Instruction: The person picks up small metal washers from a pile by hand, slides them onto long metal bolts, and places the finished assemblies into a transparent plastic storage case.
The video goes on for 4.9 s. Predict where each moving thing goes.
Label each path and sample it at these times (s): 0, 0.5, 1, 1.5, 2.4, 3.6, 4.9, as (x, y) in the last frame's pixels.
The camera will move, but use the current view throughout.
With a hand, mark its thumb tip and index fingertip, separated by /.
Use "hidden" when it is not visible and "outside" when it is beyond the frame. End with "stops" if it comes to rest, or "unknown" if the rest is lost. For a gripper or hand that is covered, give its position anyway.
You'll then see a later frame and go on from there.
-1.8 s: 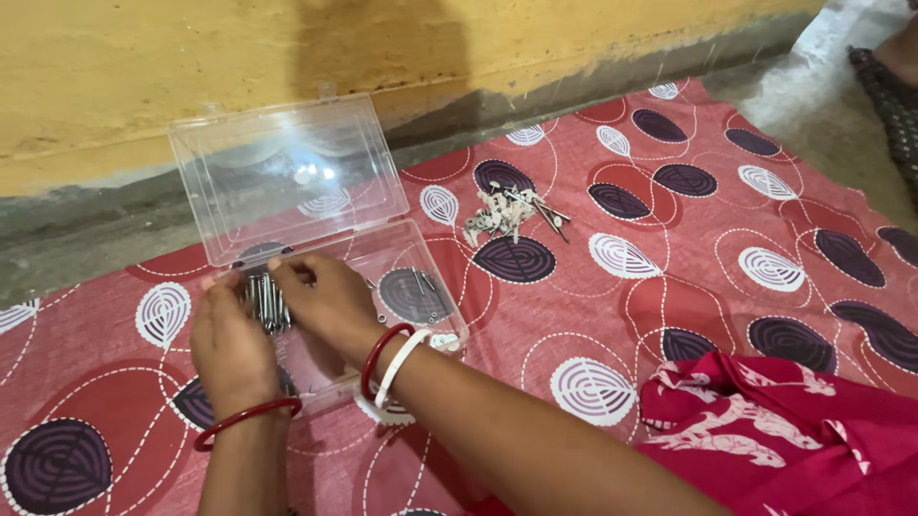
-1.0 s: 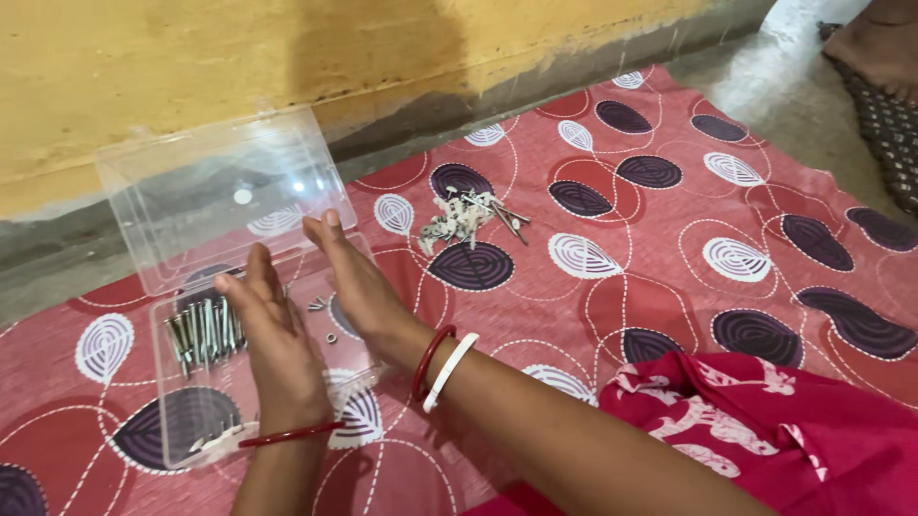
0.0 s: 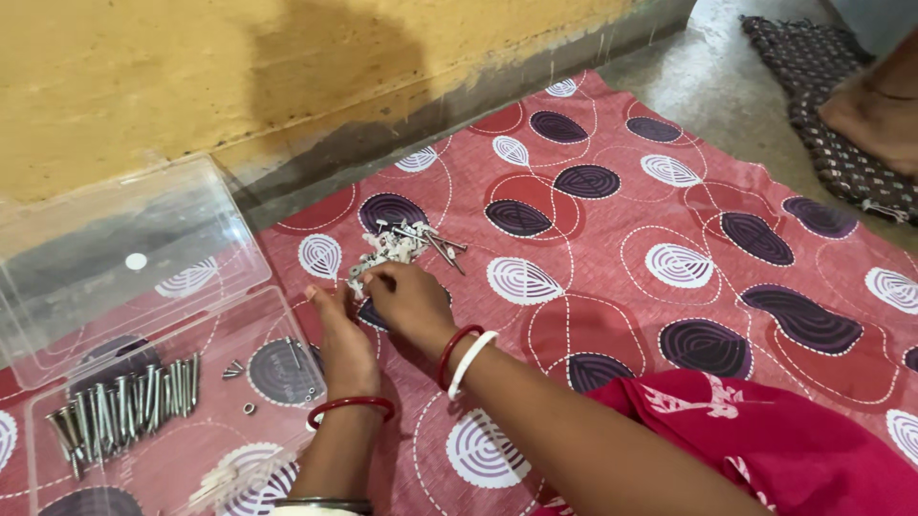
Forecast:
white plastic wall plug: hidden (352, 293) (348, 297) (355, 293) (192, 412) (209, 479) hidden
left hand: (308, 293)/(346, 282) (321, 298)/(357, 291) (329, 296)/(352, 306) (350, 294)/(343, 292) (181, 417)/(181, 408) (191, 469)/(186, 476) (222, 348)/(252, 299)
right hand: (366, 279)/(366, 278) (365, 294)/(365, 291) (363, 296)/(369, 292) (363, 295)/(367, 292) (204, 412)/(197, 401) (229, 464)/(212, 465) (321, 279)/(304, 263)

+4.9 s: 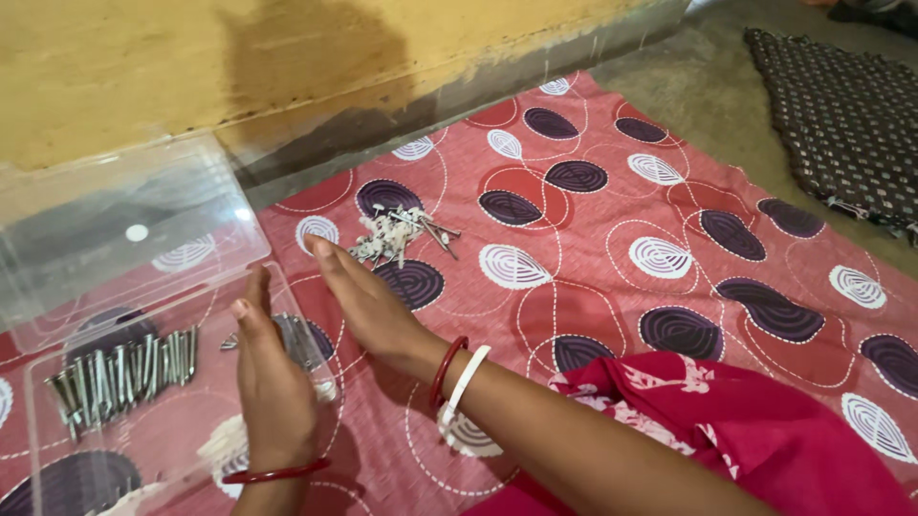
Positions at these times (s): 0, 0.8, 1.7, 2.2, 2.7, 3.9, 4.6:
white plastic wall plug: hidden (350, 276) (345, 274) (274, 318) (207, 409) hidden hidden
left hand: (239, 308)/(262, 270) (321, 287)/(337, 272) (341, 277)/(335, 275) (263, 320)/(262, 317) (207, 412)/(201, 409) (278, 309)/(301, 288) (374, 255)/(390, 242)
right hand: (331, 251)/(310, 239) (361, 277)/(350, 266) (352, 273)/(352, 267) (280, 313)/(281, 307) (222, 409)/(221, 397) (344, 262)/(327, 249) (455, 196)/(423, 206)

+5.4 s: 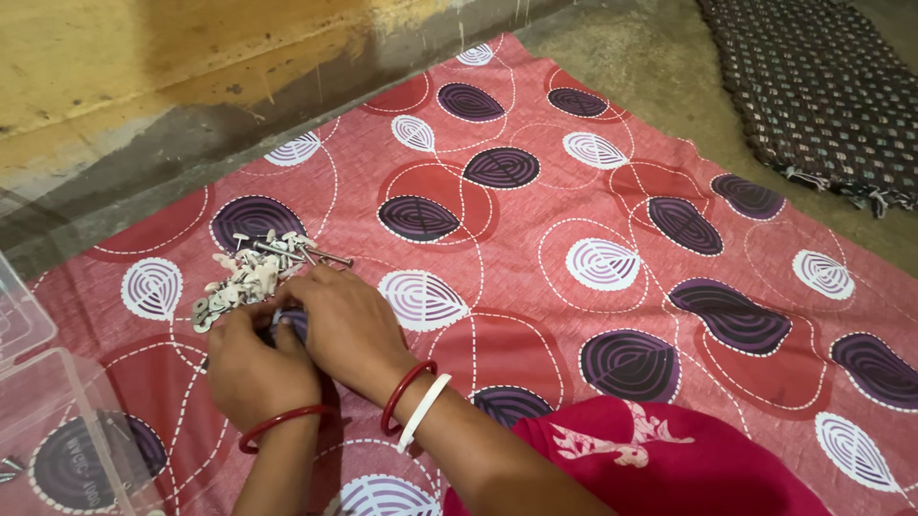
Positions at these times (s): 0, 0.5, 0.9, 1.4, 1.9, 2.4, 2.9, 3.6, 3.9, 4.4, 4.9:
white plastic wall plug: hidden (278, 322) (204, 350) outside outside hidden hidden hidden hidden hidden hidden
left hand: (286, 325)/(266, 315) (272, 328)/(266, 326) (193, 361)/(191, 357) outside outside outside outside/(84, 331) (215, 325)/(246, 316) (230, 334)/(236, 323) (229, 334)/(232, 323) (237, 328)/(239, 320)
right hand: (290, 321)/(287, 304) (289, 318)/(285, 314) (213, 347)/(207, 338) outside outside outside (208, 282)/(207, 267) (276, 318)/(258, 293) (286, 308)/(265, 297) (283, 311)/(263, 301) (262, 321)/(260, 304)

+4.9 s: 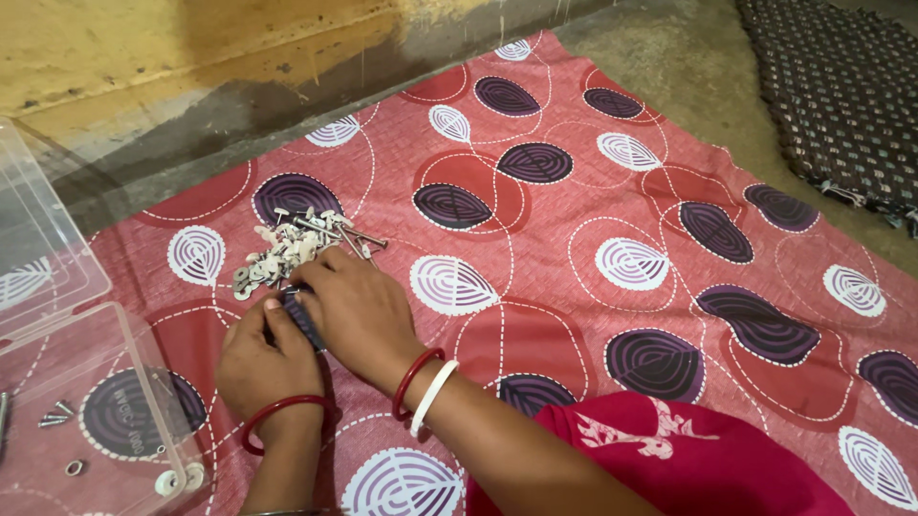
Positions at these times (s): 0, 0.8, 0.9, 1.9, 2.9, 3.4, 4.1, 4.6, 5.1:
small metal screw: (288, 291) (282, 300) (274, 301) (101, 464) (25, 449) (6, 452) (23, 436) hidden hidden
left hand: (271, 302)/(272, 295) (274, 301)/(270, 290) (267, 301)/(265, 293) (93, 468)/(88, 449) outside/(18, 446) outside/(13, 426) (31, 477)/(26, 413) outside outside/(25, 331)
right hand: (297, 296)/(295, 280) (287, 297)/(287, 285) (281, 302)/(280, 288) (114, 463)/(113, 442) (66, 435)/(56, 434) (31, 428)/(28, 429) (49, 415)/(53, 403) outside (88, 324)/(120, 272)

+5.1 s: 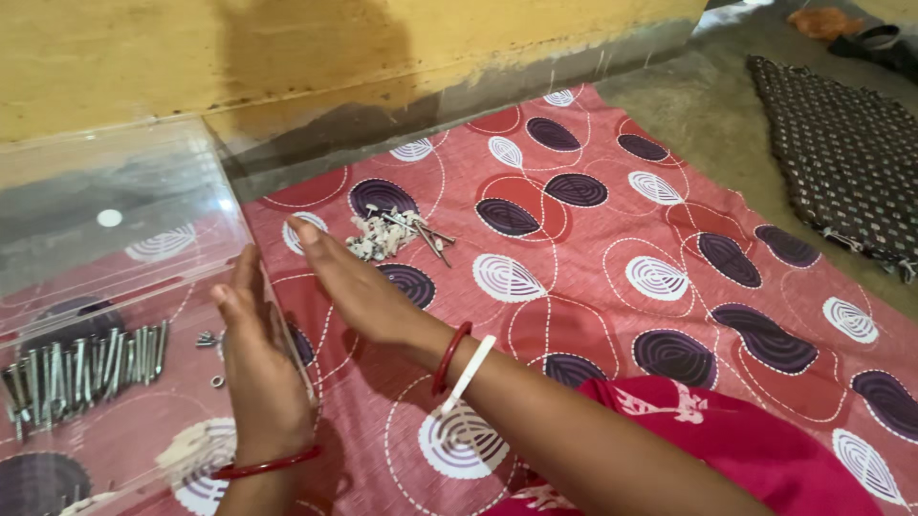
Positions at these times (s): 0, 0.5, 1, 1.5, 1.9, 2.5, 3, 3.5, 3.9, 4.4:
tiny metal nut: (396, 273) (396, 273) (391, 274) (387, 275) (357, 274) (251, 335) hidden hidden hidden hidden
left hand: (208, 292)/(253, 243) (358, 253)/(375, 235) (388, 265)/(386, 268) (391, 267)/(396, 263) (358, 274)/(375, 264) (168, 338)/(230, 338) (222, 335)/(254, 367) (190, 315)/(237, 316) (295, 267)/(323, 233) (364, 244)/(371, 232)
right hand: (315, 235)/(297, 217) (429, 210)/(397, 206) (405, 265)/(400, 261) (405, 268)/(405, 265) (376, 270)/(370, 259) (264, 337)/(263, 332) (242, 342)/(260, 332) (251, 319)/(254, 305) (369, 227)/(342, 213) (395, 226)/(382, 214)

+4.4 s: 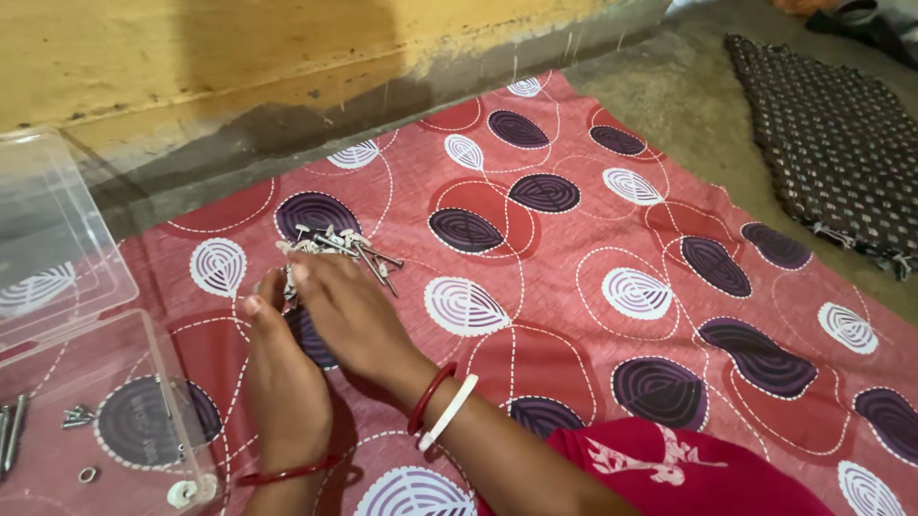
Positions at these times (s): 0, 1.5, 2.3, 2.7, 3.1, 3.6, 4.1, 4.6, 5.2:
white cable clip with nail: hidden (313, 313) (164, 392) outside outside outside hidden hidden hidden
left hand: (251, 305)/(280, 276) (297, 319)/(300, 304) (154, 398)/(148, 388) outside outside outside outside outside outside
right hand: (301, 273)/(293, 252) (322, 309)/(314, 302) (176, 394)/(175, 374) outside/(3, 495) outside outside outside outside outside

